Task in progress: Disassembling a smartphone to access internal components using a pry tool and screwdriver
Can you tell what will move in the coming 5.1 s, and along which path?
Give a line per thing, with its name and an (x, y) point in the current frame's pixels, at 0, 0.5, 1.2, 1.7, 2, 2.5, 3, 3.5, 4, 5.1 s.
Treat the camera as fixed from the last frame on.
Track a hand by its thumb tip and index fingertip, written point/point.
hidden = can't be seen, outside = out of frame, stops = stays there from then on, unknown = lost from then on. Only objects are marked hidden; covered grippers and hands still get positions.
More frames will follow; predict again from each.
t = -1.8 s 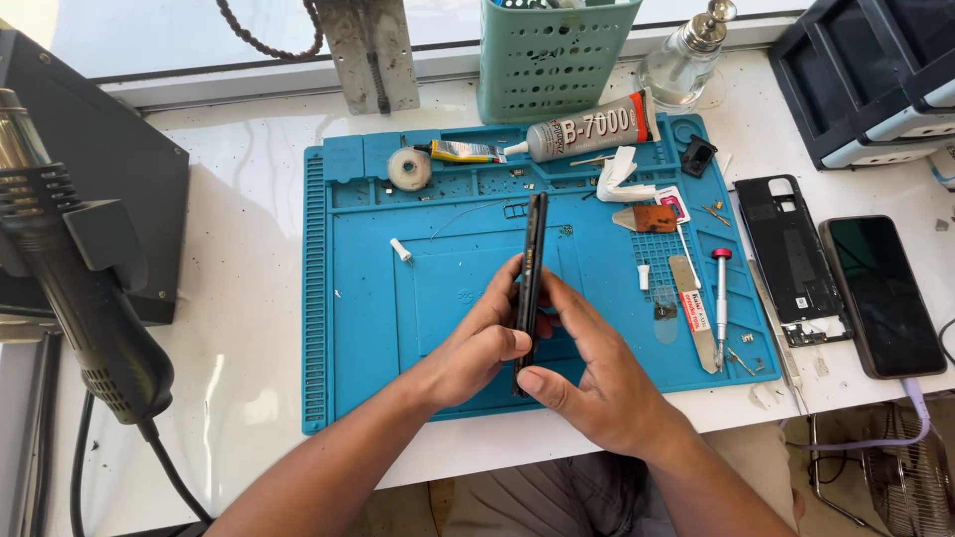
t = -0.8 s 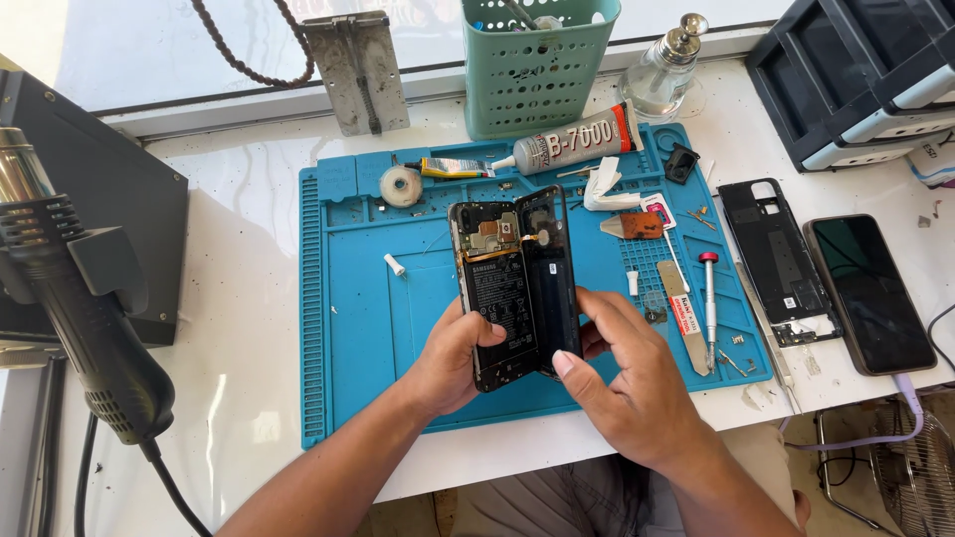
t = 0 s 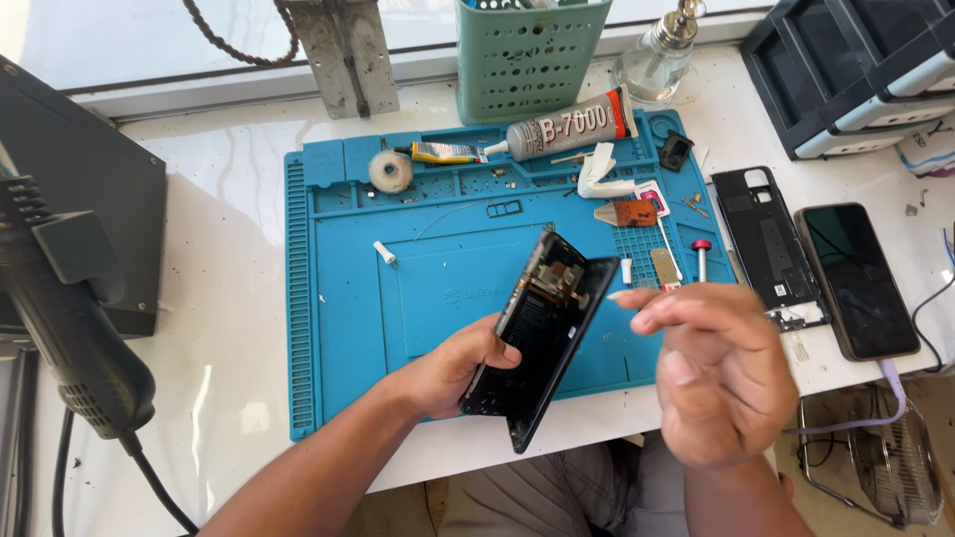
smartphone body with exposed battery: (519, 322) (538, 370) (540, 371) (550, 362) (554, 363) (551, 355) (548, 356) (548, 357) (542, 340) (467, 270)
black phone back cover with orange flex cable: (564, 352) (564, 391) (561, 397) (565, 386) (567, 387) (559, 390) (557, 388) (555, 387) (553, 366) (580, 232)
left hand: (512, 356)/(549, 340) (528, 402)/(558, 400) (537, 412)/(575, 389) (547, 407)/(590, 343) (548, 406)/(590, 342) (548, 394)/(590, 329) (545, 393)/(590, 330) (547, 395)/(589, 331) (532, 387)/(575, 339) (484, 314)/(512, 249)
right hand: (678, 361)/(685, 307) (636, 359)/(661, 282) (633, 356)/(638, 296) (633, 349)/(631, 299) (631, 347)/(630, 300) (636, 353)/(634, 298) (630, 350)/(629, 304) (631, 346)/(619, 306) (642, 344)/(646, 303) (608, 318)/(602, 300)

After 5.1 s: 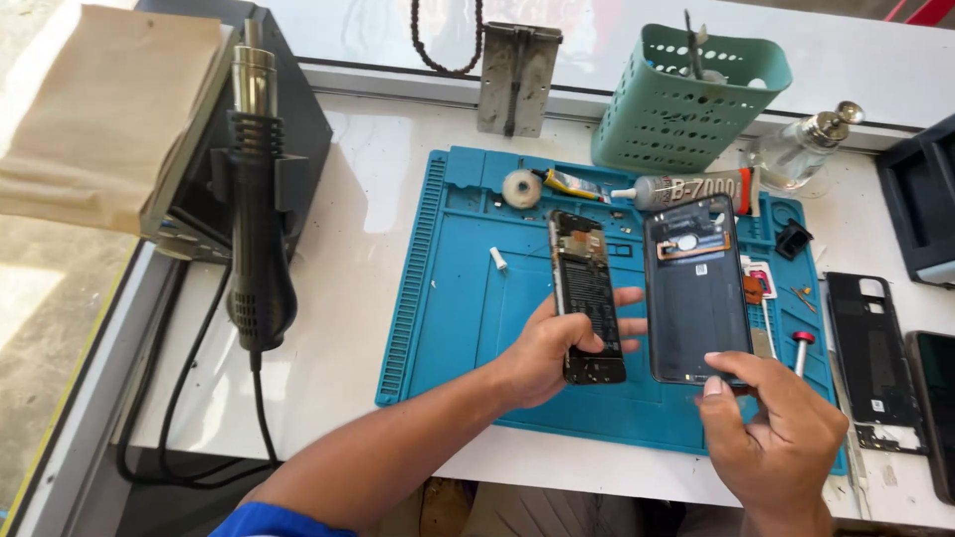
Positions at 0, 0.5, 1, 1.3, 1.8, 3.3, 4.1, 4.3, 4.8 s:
smartphone body with exposed battery: (586, 297) (580, 284) (582, 300) (585, 294) (612, 309) (630, 352) (626, 363) stops
black phone back cover with orange flex cable: (697, 291) (469, 243) (419, 237) stops
left hand: (598, 341)/(630, 289) (586, 309)/(623, 303) (593, 337)/(622, 305) (597, 335)/(628, 304) (614, 322)/(635, 316) (588, 388)/(624, 280) (587, 403)/(601, 327) stops
right hand: (722, 378)/(718, 360) (471, 323)/(460, 307) (423, 318)/(449, 254) (447, 345)/(446, 295) (610, 365)/(644, 291) (651, 411)/(648, 323) (649, 419)/(640, 340) stops

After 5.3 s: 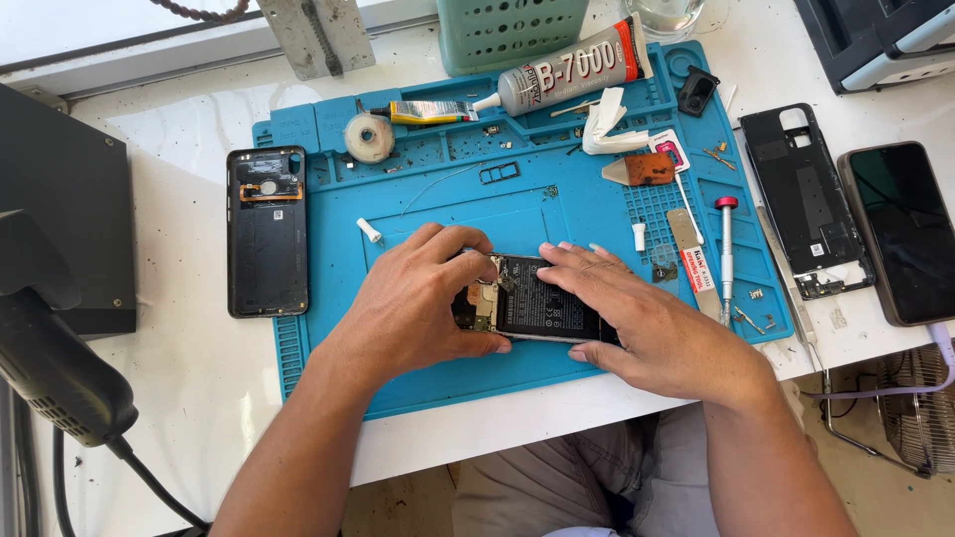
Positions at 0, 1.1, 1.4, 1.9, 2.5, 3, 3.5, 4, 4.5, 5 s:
smartphone body with exposed battery: (533, 298) (538, 308) (545, 309) (534, 283) (551, 291) (559, 294) (556, 294) stops
silver screwdriver with red cap: (727, 258) (727, 258) (727, 258) (727, 258) (727, 258) (727, 248) (726, 248) (728, 247) (750, 239) (721, 235)
left hand: (505, 354)/(491, 280) (509, 362)/(509, 253) (510, 362)/(509, 262) (511, 342)/(490, 247) (536, 350)/(504, 260) (543, 355)/(513, 264) (540, 353)/(512, 261) (539, 351)/(512, 262) (539, 350)/(511, 265) (520, 308)/(511, 260)
right hand: (575, 356)/(537, 272) (578, 353)/(544, 276) (574, 335)/(558, 264) (599, 299)/(590, 248) (721, 248)/(744, 223) (725, 248)/(737, 221) (728, 248)/(736, 220) (729, 248)/(734, 220) (752, 233)/(775, 169) (728, 231)/(772, 157)

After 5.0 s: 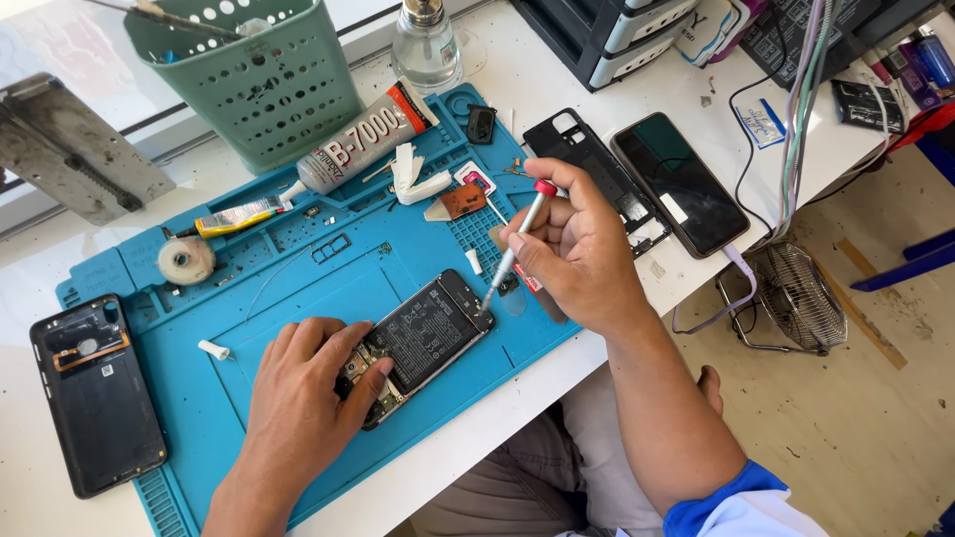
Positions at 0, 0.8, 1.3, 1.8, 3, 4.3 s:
smartphone body with exposed battery: (415, 343) (413, 342) (411, 341) (408, 343) (416, 339) (372, 299)
silver screwdriver with red cap: (515, 243) (446, 279) (462, 280) (460, 289) (402, 348) (550, 254)
left hand: (385, 365)/(367, 322) (357, 361)/(368, 334) (361, 354)/(367, 334) (374, 366)/(358, 327) (399, 417)/(365, 326) (318, 336)/(327, 317)
right hand: (513, 239)/(523, 168) (483, 261)/(499, 207) (493, 261)/(499, 209) (497, 265)/(500, 216) (455, 321)/(463, 260) (593, 224)/(635, 170)

